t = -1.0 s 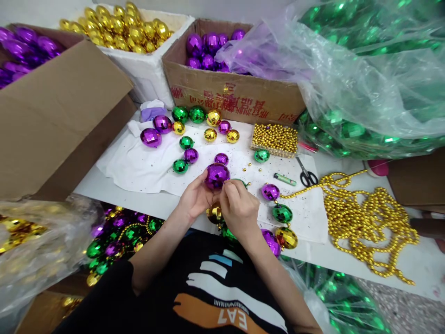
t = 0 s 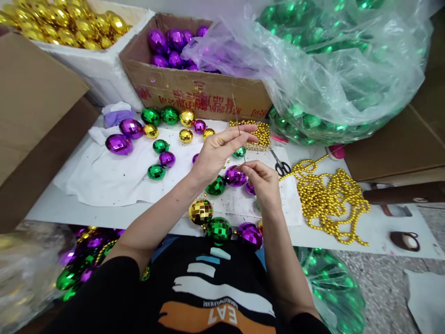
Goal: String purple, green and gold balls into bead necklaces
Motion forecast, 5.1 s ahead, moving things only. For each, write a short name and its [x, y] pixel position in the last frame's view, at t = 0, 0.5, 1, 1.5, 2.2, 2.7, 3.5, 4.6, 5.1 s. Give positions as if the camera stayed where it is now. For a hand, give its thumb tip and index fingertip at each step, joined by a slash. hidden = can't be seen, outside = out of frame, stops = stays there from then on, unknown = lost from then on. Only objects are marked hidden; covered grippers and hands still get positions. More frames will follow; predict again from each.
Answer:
large purple faceted ball: [235, 176] [239, 186] [226, 186] [216, 187] stops
gold faceted ball: [186, 136] [186, 136] [186, 136] [186, 136] [186, 136] [186, 136] [187, 134] [193, 148] [201, 158]
long threading needle: [238, 130] [355, 86] hidden hidden [234, 171] [233, 171] [226, 163] [222, 174] [221, 171]
small gold spacer bead: hidden hidden hidden hidden [249, 183] [249, 184] [237, 177] [233, 184] [230, 185]
left hand: [252, 134]/[257, 141] [240, 195]/[249, 182] [214, 186]/[221, 181] [224, 167]/[228, 171] [212, 155]/[217, 152] [212, 155]/[216, 153] [193, 137]/[184, 130] [188, 146]/[193, 144] [196, 160]/[202, 150]
right hand: [243, 164]/[239, 167] [289, 156]/[283, 161] [289, 165]/[285, 168] [263, 174]/[262, 171] [257, 190]/[253, 186] [254, 190]/[250, 186] [241, 182]/[238, 180] [237, 188]/[234, 186] [233, 190]/[231, 188]

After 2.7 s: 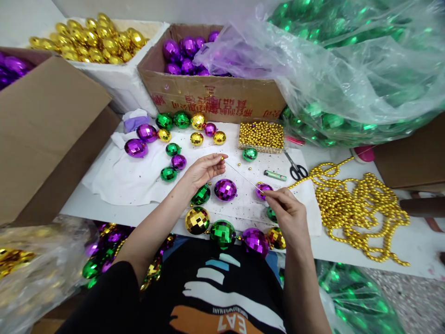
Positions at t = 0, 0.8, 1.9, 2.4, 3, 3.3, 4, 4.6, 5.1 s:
gold faceted ball: [197, 139] [197, 138] [203, 152] [210, 161] [232, 174] [250, 177] [263, 179] [250, 183] [250, 181]
long threading needle: [243, 175] [236, 167] [231, 178] [230, 175] [229, 171] [246, 172] [258, 172] [243, 173] [246, 174]
small gold spacer bead: [259, 188] [247, 181] [243, 188] [239, 189] [241, 185] [259, 189] [269, 190] [258, 194] [257, 191]
small gold spacer bead: hidden hidden hidden hidden hidden hidden hidden [229, 155] [240, 162]
left hand: [221, 158]/[225, 156] [203, 140]/[195, 134] [198, 149]/[203, 148] [206, 164]/[211, 153] [214, 172]/[222, 156] [215, 162]/[217, 161] [240, 166]/[240, 165] [226, 155]/[227, 150] [237, 163]/[238, 157]
right hand: [265, 195]/[261, 191] [251, 187]/[248, 184] [246, 193]/[244, 190] [243, 194]/[241, 192] [243, 189]/[242, 188] [259, 192]/[259, 191] [269, 196]/[269, 196] [261, 199]/[260, 198] [259, 194]/[258, 195]

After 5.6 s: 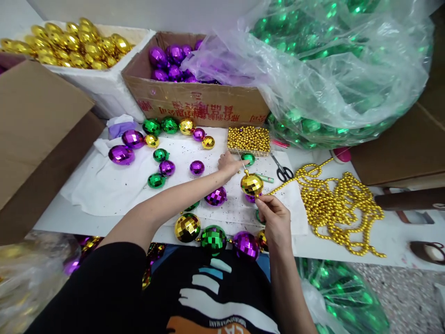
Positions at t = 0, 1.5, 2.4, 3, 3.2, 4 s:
gold faceted ball: [252, 185] [254, 189] [235, 193] [233, 194] stops
green faceted ball: [248, 160] [220, 150] [203, 159] [203, 161] [205, 163] [211, 172]
long threading needle: [247, 173] [246, 175] [226, 182] [225, 183] stops
small gold spacer bead: [257, 196] [259, 201] [244, 203] [242, 203] [241, 203] [239, 203]
small gold spacer bead: [247, 173] [248, 177] [226, 182] [225, 183] stops
left hand: [250, 161]/[237, 153] [218, 145]/[224, 146] [195, 155]/[205, 157] [196, 158]/[203, 158] [198, 162]/[204, 158] [206, 170]/[216, 161]
right hand: [256, 198]/[257, 200] [260, 205]/[262, 205] [245, 206]/[246, 208] [244, 206]/[245, 208] [243, 206]/[244, 208] [237, 204]/[243, 199]

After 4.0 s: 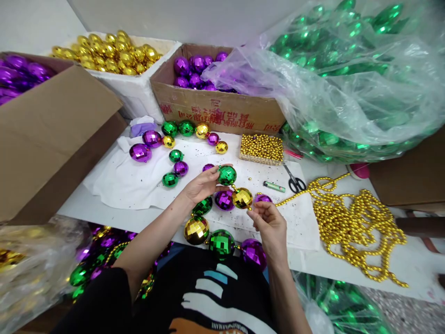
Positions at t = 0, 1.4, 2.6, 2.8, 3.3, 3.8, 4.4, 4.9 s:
gold faceted ball: [242, 199] [253, 204] [246, 213] [246, 213] [246, 213] [246, 213] [248, 208] [242, 211]
green faceted ball: [227, 175] [259, 186] [263, 199] [262, 199] [259, 199] [259, 199] [265, 201] [253, 228]
long threading needle: [235, 189] [258, 161] [325, 148] [296, 153] hidden hidden hidden [314, 169]
left hand: [221, 173]/[230, 165] [271, 150]/[274, 154] [267, 211]/[264, 199] [266, 212]/[267, 200] [260, 191]/[266, 183] [274, 172]/[267, 176] [247, 141]/[242, 148] [247, 175]/[242, 176]
right hand: [248, 209]/[254, 205] [254, 176]/[253, 177] [302, 164]/[299, 174] [293, 169]/[289, 179] [281, 174]/[281, 177] [291, 181]/[285, 184] [283, 188]/[280, 187] [297, 188]/[289, 191]

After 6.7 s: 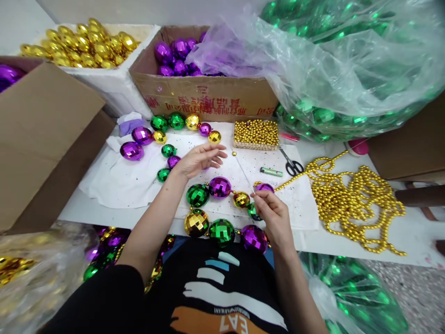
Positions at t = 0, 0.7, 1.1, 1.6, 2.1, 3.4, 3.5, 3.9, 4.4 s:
green faceted ball: [254, 211] [254, 211] [254, 211] [254, 211] [254, 211] [254, 211] [254, 211] [256, 171] [258, 172]
small purple faceted ball: hidden [205, 151] [207, 154] [211, 159] [213, 164] [238, 154] [238, 152] [247, 155] [260, 155]
long threading needle: [243, 173] [229, 184] [227, 184] [227, 183] [228, 185] [222, 123] [225, 122] [241, 109] [280, 103]
small gold spacer bead: [234, 154] [237, 197] [237, 197] [236, 199] [236, 200] hidden hidden hidden hidden
left hand: [221, 152]/[222, 149] [199, 146]/[202, 146] [201, 150]/[203, 147] [209, 160]/[209, 154] [213, 165]/[213, 159] [230, 117]/[229, 127] [233, 113]/[230, 124] [247, 111]/[246, 117] [267, 147]/[271, 139]
right hand: [255, 196]/[252, 196] [243, 203]/[242, 206] [241, 204]/[240, 207] [238, 202]/[237, 204] [237, 201]/[235, 203] [246, 169]/[243, 155] [248, 167]/[243, 152] [251, 147]/[248, 143] [267, 132]/[269, 141]

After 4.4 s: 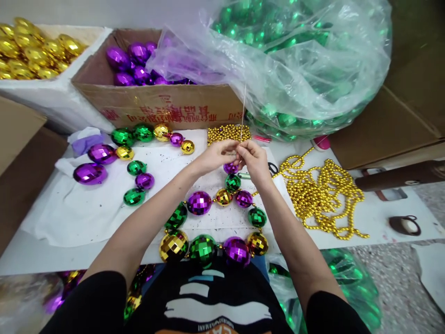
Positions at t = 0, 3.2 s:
large purple faceted ball: [199, 202] [156, 193]
gold faceted ball: [223, 197] [141, 176]
green faceted ball: [233, 183] [124, 192]
small purple faceted ball: [231, 167] [143, 178]
purple, green and gold ball necklace: [203, 250] [207, 269]
left hand: [237, 157]/[239, 150] [156, 130]/[141, 132]

